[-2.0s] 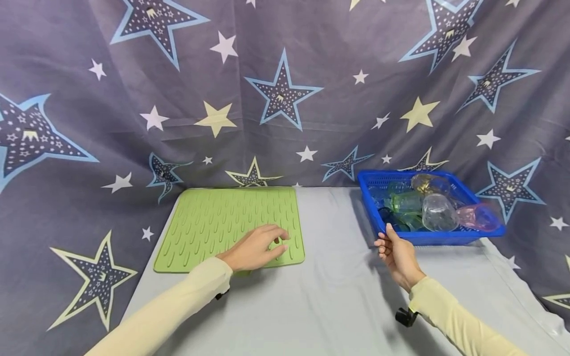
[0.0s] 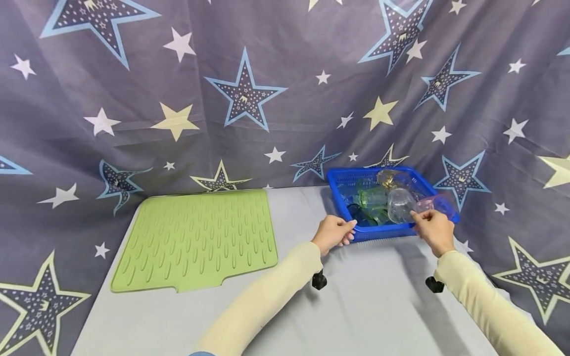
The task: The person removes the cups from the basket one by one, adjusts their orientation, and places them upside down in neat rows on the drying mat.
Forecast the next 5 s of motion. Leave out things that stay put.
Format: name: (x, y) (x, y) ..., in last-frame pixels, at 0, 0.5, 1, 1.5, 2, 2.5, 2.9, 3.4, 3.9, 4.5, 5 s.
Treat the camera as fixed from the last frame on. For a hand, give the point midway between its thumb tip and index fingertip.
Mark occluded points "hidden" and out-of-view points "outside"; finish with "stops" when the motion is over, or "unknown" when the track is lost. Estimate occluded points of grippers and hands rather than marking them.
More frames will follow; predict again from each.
clear plastic cup: (402, 206) (401, 206) (402, 205) (406, 203) (401, 201) (358, 217) (341, 223) (320, 221) (290, 221) (231, 220) (195, 218)
left hand: (348, 226) (347, 227) (347, 227) (346, 228) (326, 226) (322, 213) (322, 213) (304, 210) (274, 210) (217, 206) (180, 204)
right hand: (405, 214) (413, 211) (411, 206) (414, 209) (405, 211) (366, 225) (349, 229) (344, 227) (346, 229) stops

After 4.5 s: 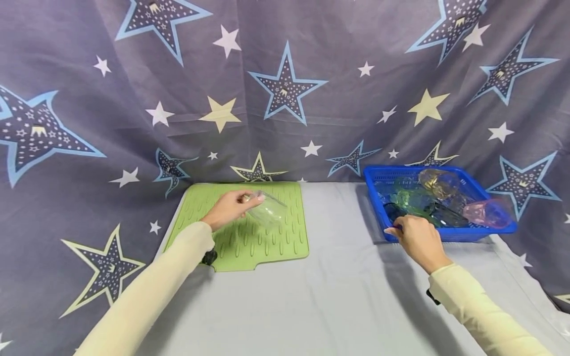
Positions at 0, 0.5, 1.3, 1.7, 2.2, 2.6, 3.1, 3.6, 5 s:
clear plastic cup: (266, 210) (234, 205) (202, 202) (196, 201) (193, 196) (193, 193) (198, 191) stops
left hand: (254, 196) (221, 192) (188, 188) (185, 186) (184, 188) (187, 187) (191, 186) (195, 186) (207, 192)

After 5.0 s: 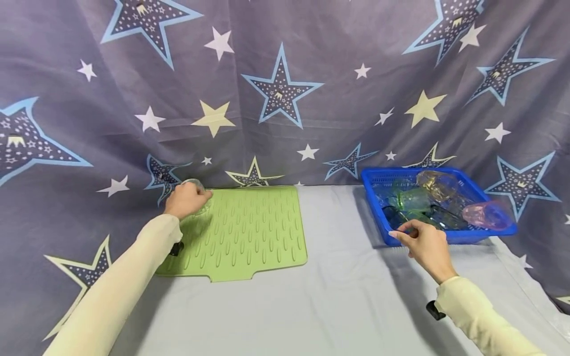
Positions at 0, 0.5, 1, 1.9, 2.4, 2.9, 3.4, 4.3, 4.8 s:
pink translucent cup: (486, 215) (486, 215) (486, 215) (486, 215) (486, 215) (487, 213) (488, 212) (465, 208) (436, 207)
left hand: (202, 198) (261, 202) (324, 222) (384, 232) (383, 232) (383, 233) (383, 233) (360, 226) (358, 219)
right hand: (386, 231) (386, 233) (390, 232) (406, 236) (430, 216) (481, 216) (484, 216) (463, 211) (435, 211)

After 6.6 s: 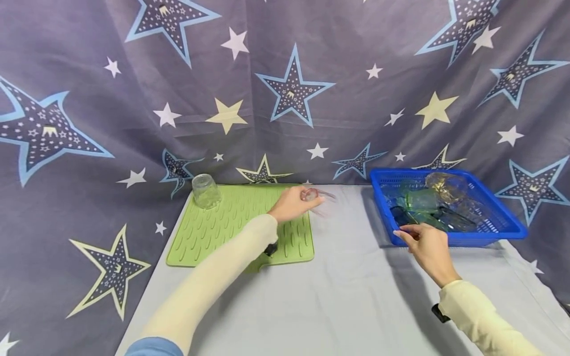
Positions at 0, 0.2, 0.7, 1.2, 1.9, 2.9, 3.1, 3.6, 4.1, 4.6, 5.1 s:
pink translucent cup: (317, 202) (295, 205) (243, 208) (208, 212) (195, 213) stops
left hand: (311, 198) (289, 197) (232, 202) (197, 206) (187, 208) (189, 204) (183, 197) (201, 182) (248, 190) (291, 204) (334, 219)
right hand: (388, 229) (389, 230) (389, 232) (389, 232) (388, 232) (389, 232) (389, 232) (389, 232) (392, 227) (408, 222) (420, 223)

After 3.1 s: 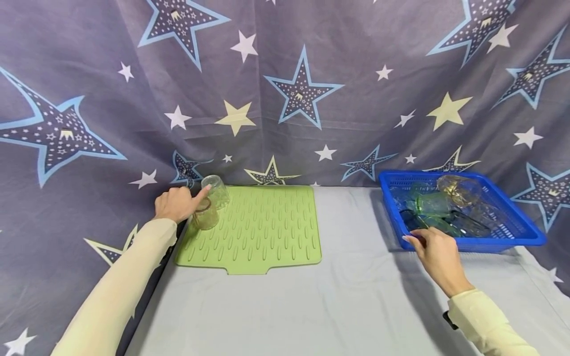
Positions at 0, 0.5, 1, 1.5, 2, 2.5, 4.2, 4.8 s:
left hand: (192, 198) (209, 183) (256, 191) (299, 206) (342, 221) (380, 232) (400, 243) (398, 245)
right hand: (399, 236) (398, 235) (402, 231) (418, 226) (431, 227) (442, 225) (449, 192) (456, 192)

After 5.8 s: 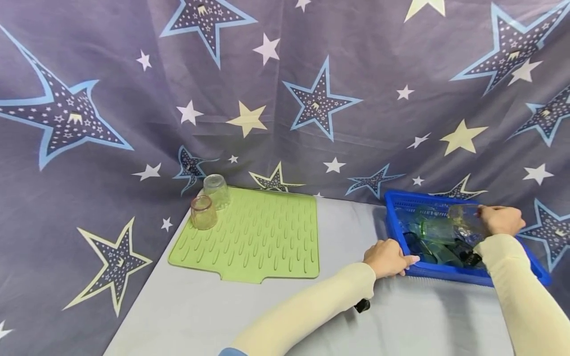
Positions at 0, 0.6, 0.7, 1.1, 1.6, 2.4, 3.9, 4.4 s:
amber translucent cup: (467, 220) (475, 214) (474, 215) (472, 221) (441, 229) (410, 236) (299, 230) (262, 234)
left hand: (404, 264) (403, 261) (402, 261) (396, 252) (394, 236) (386, 228) (283, 221) (248, 227)
right hand: (469, 210) (482, 206) (481, 209) (478, 217) (449, 227) (419, 239) (403, 259) (403, 259)

